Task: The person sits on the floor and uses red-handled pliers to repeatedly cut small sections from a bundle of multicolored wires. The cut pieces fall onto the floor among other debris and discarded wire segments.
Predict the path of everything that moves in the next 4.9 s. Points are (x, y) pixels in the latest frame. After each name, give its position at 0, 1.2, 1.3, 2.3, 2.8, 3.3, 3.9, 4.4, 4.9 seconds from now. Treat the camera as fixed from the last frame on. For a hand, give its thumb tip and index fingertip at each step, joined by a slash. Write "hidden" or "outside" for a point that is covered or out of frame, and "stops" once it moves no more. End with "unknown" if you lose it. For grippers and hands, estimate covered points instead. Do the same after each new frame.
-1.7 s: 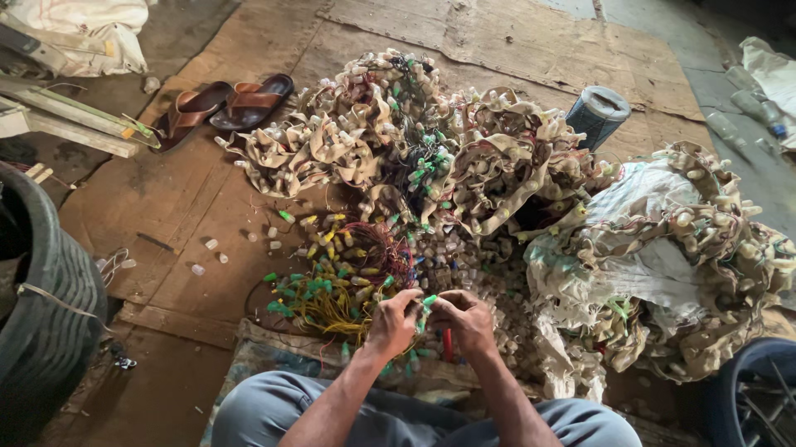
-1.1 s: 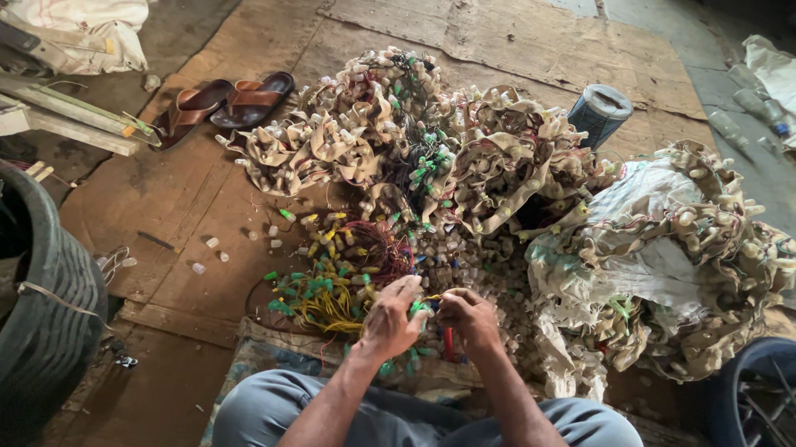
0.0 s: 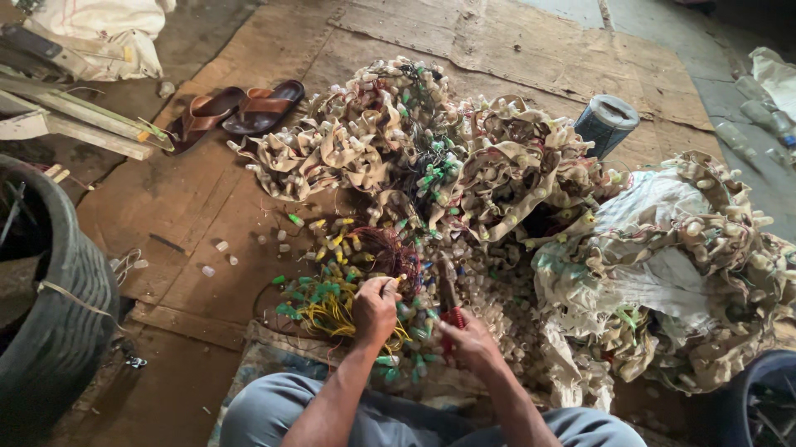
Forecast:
red-handled pliers: (451, 310) (425, 321) (425, 320) (458, 312) (469, 347) stops
left hand: (394, 280)/(393, 283) (392, 279)/(391, 277) (392, 278)/(391, 277) (410, 308)/(406, 302) (415, 318)/(423, 304) (416, 312)/(418, 309) (417, 313)/(418, 311) (417, 316)/(420, 311) (407, 315)/(418, 293)
right hand: (442, 324)/(443, 324) (429, 345)/(420, 340) (420, 339)/(417, 346) (452, 320)/(459, 308) (441, 301)/(436, 316) (443, 314)/(440, 298) (445, 314)/(443, 301) (453, 308)/(452, 294) (432, 316)/(429, 308)

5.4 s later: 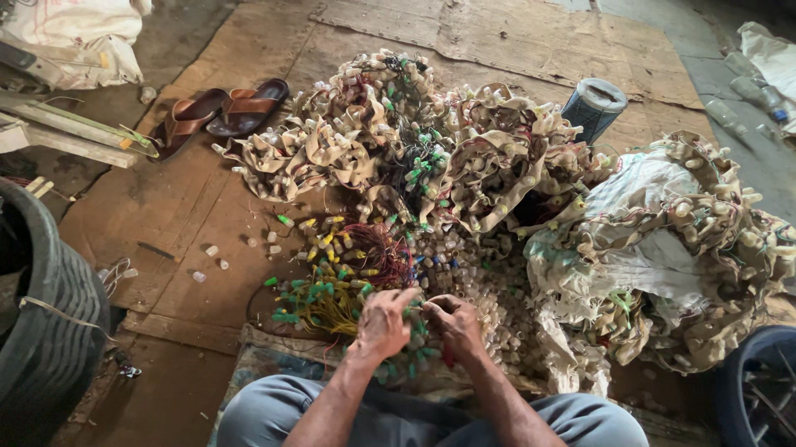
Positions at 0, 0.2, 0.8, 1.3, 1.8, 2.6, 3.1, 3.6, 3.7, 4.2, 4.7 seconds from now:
red-handled pliers: (448, 355) (448, 355) (444, 310) (417, 325) (421, 321) (445, 307) (454, 318) (455, 317) (456, 317) (452, 320) (448, 342)
yellow wire bundle with green bulb sockets: (341, 313) (343, 314) (339, 314) (335, 316) (336, 315) (358, 321) (366, 322) (369, 321) (373, 320) (372, 321) (347, 318)
left hand: (402, 321)/(412, 295) (410, 309)/(412, 302) (398, 294)/(396, 292) (383, 284)/(381, 283) (388, 286)/(386, 283) (350, 262)/(355, 257) (366, 279)/(352, 281) (368, 295)/(358, 293) (368, 294)/(359, 286) (364, 281)/(358, 280) (404, 299)/(403, 292)
right hand: (428, 303)/(425, 303) (438, 297)/(435, 296) (441, 320)/(445, 319) (441, 361)/(436, 347) (438, 346)/(431, 333) (439, 315)/(442, 322) (443, 326)/(451, 332) (441, 327)/(450, 327) (443, 327)/(450, 326) (436, 324)/(447, 318) (431, 306)/(430, 304)

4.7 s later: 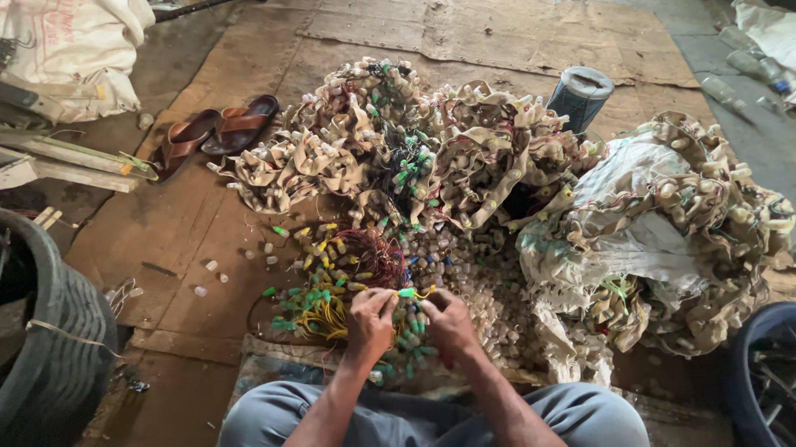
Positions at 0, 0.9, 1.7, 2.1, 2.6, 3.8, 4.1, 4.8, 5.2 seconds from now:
left hand: (394, 298)/(393, 291) (295, 307)/(288, 306) (325, 291)/(324, 287) (362, 299)/(370, 290) (397, 316)/(400, 308) (397, 314)/(394, 316) (398, 312)/(396, 307) (388, 319)/(385, 313) (393, 307)/(393, 305)
right hand: (423, 304)/(424, 301) (399, 332)/(405, 319) (342, 365)/(343, 359) (374, 333)/(375, 328) (419, 300)/(416, 320) (419, 307)/(418, 293) (420, 300)/(419, 294) (411, 305)/(407, 303) (424, 304)/(423, 296)

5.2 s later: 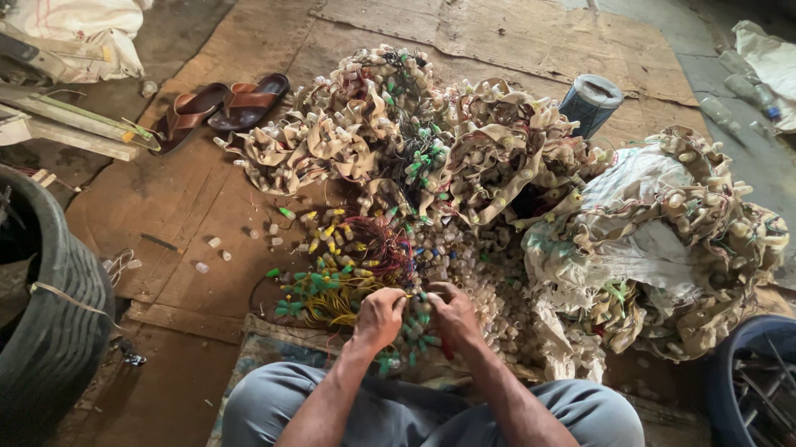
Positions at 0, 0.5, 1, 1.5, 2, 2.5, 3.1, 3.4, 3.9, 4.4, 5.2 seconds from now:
red-handled pliers: (448, 350) (447, 307) (419, 314) (419, 314) (420, 308) (457, 294) (447, 304) (453, 348) stops
yellow wire bundle with green bulb sockets: (342, 304) (343, 304) (337, 308) (337, 306) (338, 307) (335, 310) (352, 300) (358, 293) (341, 298) stops
left hand: (404, 298)/(404, 296) (397, 290)/(397, 287) (377, 274)/(376, 272) (380, 278)/(379, 274) (381, 277)/(380, 272) (384, 278)/(376, 264) (365, 329)/(368, 328) (378, 295)/(374, 290) (393, 297)/(382, 267) (413, 304)/(413, 297) (412, 305)/(407, 307)
right hand: (433, 297)/(432, 289) (448, 316)/(448, 312) (436, 344)/(429, 335) (433, 342)/(428, 334) (422, 327)/(422, 319) (444, 299)/(453, 316) (442, 315)/(447, 330) (442, 301)/(456, 280) (431, 284)/(425, 296) (432, 281)/(432, 309) (429, 294)/(424, 296)

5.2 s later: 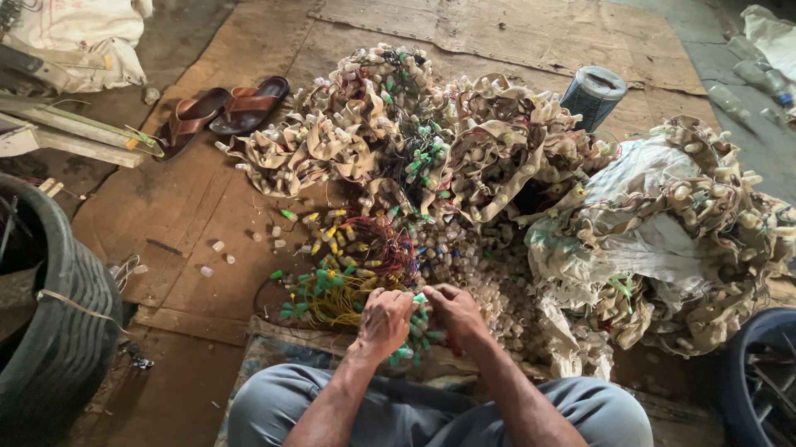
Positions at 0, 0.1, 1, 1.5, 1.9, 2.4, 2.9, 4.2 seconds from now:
red-handled pliers: (454, 346) (454, 346) (454, 346) (454, 346) (450, 322) (446, 288) (424, 314) (424, 296)
left hand: (414, 304)/(408, 306) (408, 306)/(409, 303) (413, 306)/(410, 300) (414, 303)/(413, 295) (403, 294)/(406, 286) (393, 284)/(391, 281) (381, 278)/(380, 277) (380, 278)/(380, 276)
right hand: (431, 293)/(426, 295) (432, 304)/(424, 289) (433, 292)/(429, 291) (430, 293)/(425, 292) (452, 312)/(470, 303) (450, 314)/(447, 303) (444, 336)/(433, 325) (421, 313)/(423, 326)

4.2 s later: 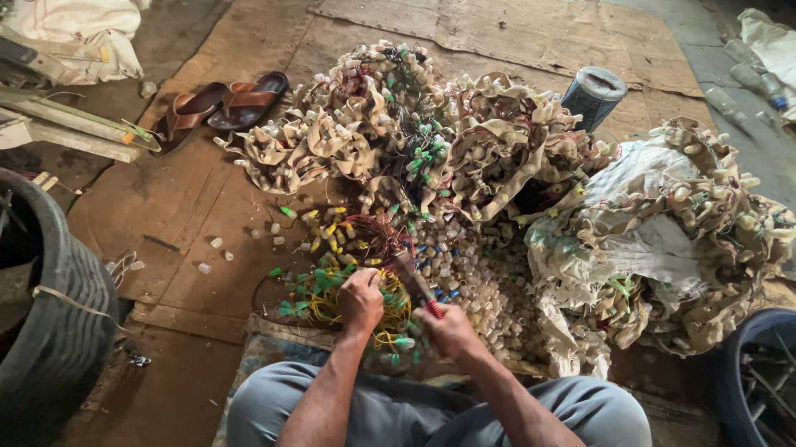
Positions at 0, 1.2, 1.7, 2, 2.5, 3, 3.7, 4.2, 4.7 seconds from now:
red-handled pliers: (425, 296) (441, 346) (441, 346) (441, 346) (441, 346) (441, 346) (441, 346) (441, 346) (442, 304)
left hand: (377, 276)/(378, 274) (403, 308)/(412, 285) (411, 308)/(413, 298) (403, 318)/(407, 308) (403, 314)/(410, 303) (404, 313)/(409, 305) (416, 309)/(413, 285) (414, 304)/(414, 298) (396, 286)/(395, 284)
right hand: (418, 312)/(420, 324) (410, 313)/(405, 310) (431, 293)/(429, 307) (423, 296)/(417, 301) (432, 297)/(428, 295) (432, 302)/(427, 297) (426, 298)/(423, 297) (435, 296)/(429, 287) (447, 314)/(453, 318)

